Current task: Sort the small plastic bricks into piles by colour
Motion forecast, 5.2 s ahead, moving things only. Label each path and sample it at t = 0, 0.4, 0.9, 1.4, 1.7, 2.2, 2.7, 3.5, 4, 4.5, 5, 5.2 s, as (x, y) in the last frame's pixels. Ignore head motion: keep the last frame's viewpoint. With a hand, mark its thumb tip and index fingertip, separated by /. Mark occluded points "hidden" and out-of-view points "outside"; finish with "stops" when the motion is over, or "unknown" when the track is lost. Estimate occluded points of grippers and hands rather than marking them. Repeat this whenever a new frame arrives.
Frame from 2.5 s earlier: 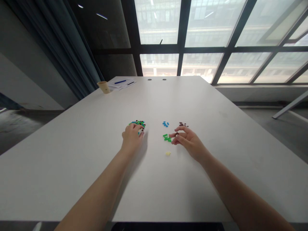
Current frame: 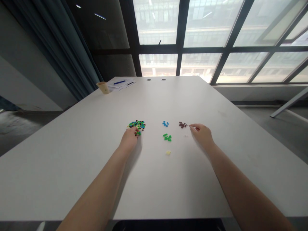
brown brick: hidden hidden (164, 141) (167, 141) (168, 141) (168, 142) (192, 123) (189, 127) hidden hidden hidden hidden
green brick: hidden hidden (140, 134) (140, 134) (140, 134) (140, 134) (140, 134) (140, 134) (142, 135) (148, 134) (167, 138) (168, 139)
left hand: (137, 136)/(139, 133) (135, 134)/(138, 134) (164, 142)/(159, 140) (167, 145)/(162, 141) (167, 145)/(163, 141) (167, 144)/(164, 140) (150, 135)/(149, 131) (139, 135)/(142, 134) (138, 135)/(141, 135) (147, 135)/(147, 135) (162, 141)/(164, 142) (164, 143)/(166, 145)
right hand: (192, 127)/(190, 127) (189, 129)/(186, 130) (168, 145)/(166, 140) (170, 143)/(169, 142) (171, 143)/(169, 142) (172, 144)/(170, 143) (194, 124)/(194, 124) (192, 127)/(190, 128) (190, 128)/(187, 128) (186, 129)/(183, 129) (169, 141)/(168, 139) (169, 141)/(168, 140)

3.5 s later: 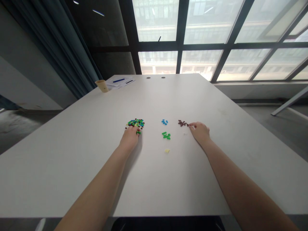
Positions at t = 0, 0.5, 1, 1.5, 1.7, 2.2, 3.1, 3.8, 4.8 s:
green brick: (139, 133) (140, 133) (146, 133) (164, 136) (165, 137) (166, 137) (166, 137) (174, 134) (170, 136)
left hand: (138, 134)/(140, 133) (137, 133)/(140, 133) (145, 134)/(145, 133) (160, 139)/(162, 140) (162, 141)/(164, 143) (164, 140)/(166, 137) (163, 140)/(165, 138) (147, 133)/(146, 129) (138, 134)/(140, 132)
right hand: (191, 125)/(189, 126) (189, 126)/(186, 126) (185, 127)/(182, 127) (167, 139)/(166, 137) (167, 140)/(166, 138) (168, 140)/(167, 138) (169, 140)/(167, 138) (177, 136)/(174, 136) (176, 134)/(175, 138)

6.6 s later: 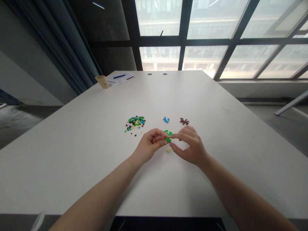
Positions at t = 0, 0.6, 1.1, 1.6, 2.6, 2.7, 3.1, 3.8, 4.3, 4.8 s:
green brick: (168, 140) (171, 137) (177, 129) (173, 133) hidden hidden hidden hidden hidden hidden
small white brick: hidden hidden hidden hidden (162, 135) (165, 135) (167, 141) (168, 141) (197, 127) (191, 134)
left hand: (168, 142)/(165, 138) (169, 141)/(166, 138) (142, 137)/(143, 130) (139, 136)/(141, 132) (164, 135)/(163, 135) (166, 136)/(165, 136) (169, 140)/(171, 142) (169, 140)/(171, 143) (150, 131)/(148, 133) (141, 137)/(139, 132)
right hand: (173, 143)/(171, 140) (176, 139)/(174, 139) (180, 131)/(179, 132) (175, 133)/(175, 134) (186, 127)/(181, 126) (179, 132)/(175, 131) (171, 141)/(168, 140) (172, 142)/(168, 142) (198, 128)/(198, 127) (193, 134)/(193, 134)

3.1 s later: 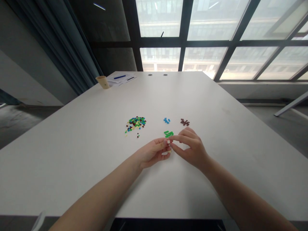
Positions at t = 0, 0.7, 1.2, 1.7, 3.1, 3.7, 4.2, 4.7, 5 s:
small white brick: (168, 142) (169, 142) (198, 128) (192, 135) hidden hidden hidden hidden hidden
small green brick: (138, 133) (138, 133) hidden hidden (166, 138) (170, 141) stops
left hand: (170, 141)/(172, 143) (170, 141)/(172, 144) (151, 132)/(149, 134) (141, 138)/(140, 133) (167, 139)/(164, 135) (168, 142)/(170, 139) (169, 143)/(170, 139) (168, 142)/(169, 136) (168, 144)/(170, 139)
right hand: (173, 143)/(169, 141) (173, 143)/(170, 143) (199, 129)/(199, 128) (193, 135)/(193, 135) (178, 137)/(177, 135) (170, 142)/(168, 143) (169, 142)/(169, 144) (169, 141)/(169, 145) (168, 144)/(169, 146)

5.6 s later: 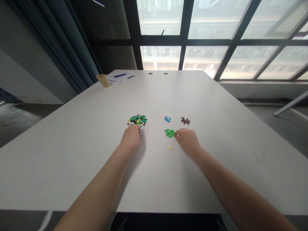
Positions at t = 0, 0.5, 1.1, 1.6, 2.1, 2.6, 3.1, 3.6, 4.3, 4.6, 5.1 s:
small brown brick: hidden hidden (167, 134) (170, 137) (170, 138) (170, 138) (195, 123) (192, 124) (190, 123) hidden hidden
tiny black brick: (141, 133) (141, 133) (141, 133) (141, 133) (141, 133) (141, 133) (141, 133) (150, 133) (158, 133) (162, 133) (171, 138)
left hand: (139, 134)/(138, 131) (140, 131)/(141, 132) (167, 133)/(167, 135) (169, 137)/(171, 139) (170, 137)/(171, 141) (171, 137)/(170, 140) (151, 129)/(151, 129) (147, 133)/(152, 133) (149, 134)/(152, 135) (160, 133)/(162, 134) (170, 140)/(168, 135)
right hand: (177, 135)/(175, 137) (183, 132)/(180, 133) (179, 132)/(176, 133) (173, 140)/(168, 137) (173, 139)/(171, 139) (173, 139)/(171, 140) (196, 123)/(195, 124) (194, 124)/(193, 124) (193, 129)/(190, 124) (192, 126)/(189, 123) (174, 139)/(171, 138)

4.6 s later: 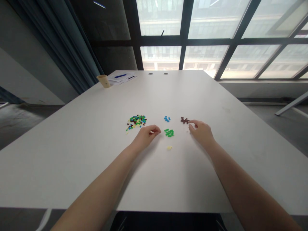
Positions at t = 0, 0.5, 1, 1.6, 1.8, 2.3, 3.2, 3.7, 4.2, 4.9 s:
tiny black brick: (160, 132) (169, 137) (169, 140) (170, 142) (190, 136) (193, 143) (193, 143) (193, 143) hidden hidden
left hand: (159, 132)/(161, 134) (169, 139)/(167, 134) (169, 142)/(167, 134) (169, 143)/(169, 135) (159, 131)/(158, 126) (137, 128)/(137, 124) (136, 128)/(138, 129) (135, 128)/(139, 126) (160, 130)/(157, 125) (169, 139)/(166, 132)
right hand: (191, 125)/(188, 123) (173, 139)/(169, 137) (171, 141)/(168, 141) (173, 141)/(171, 143) (193, 137)/(189, 139) (197, 142)/(195, 143) (174, 155)/(170, 158) (174, 155)/(171, 158) (173, 147)/(170, 149) (171, 138)/(171, 139)

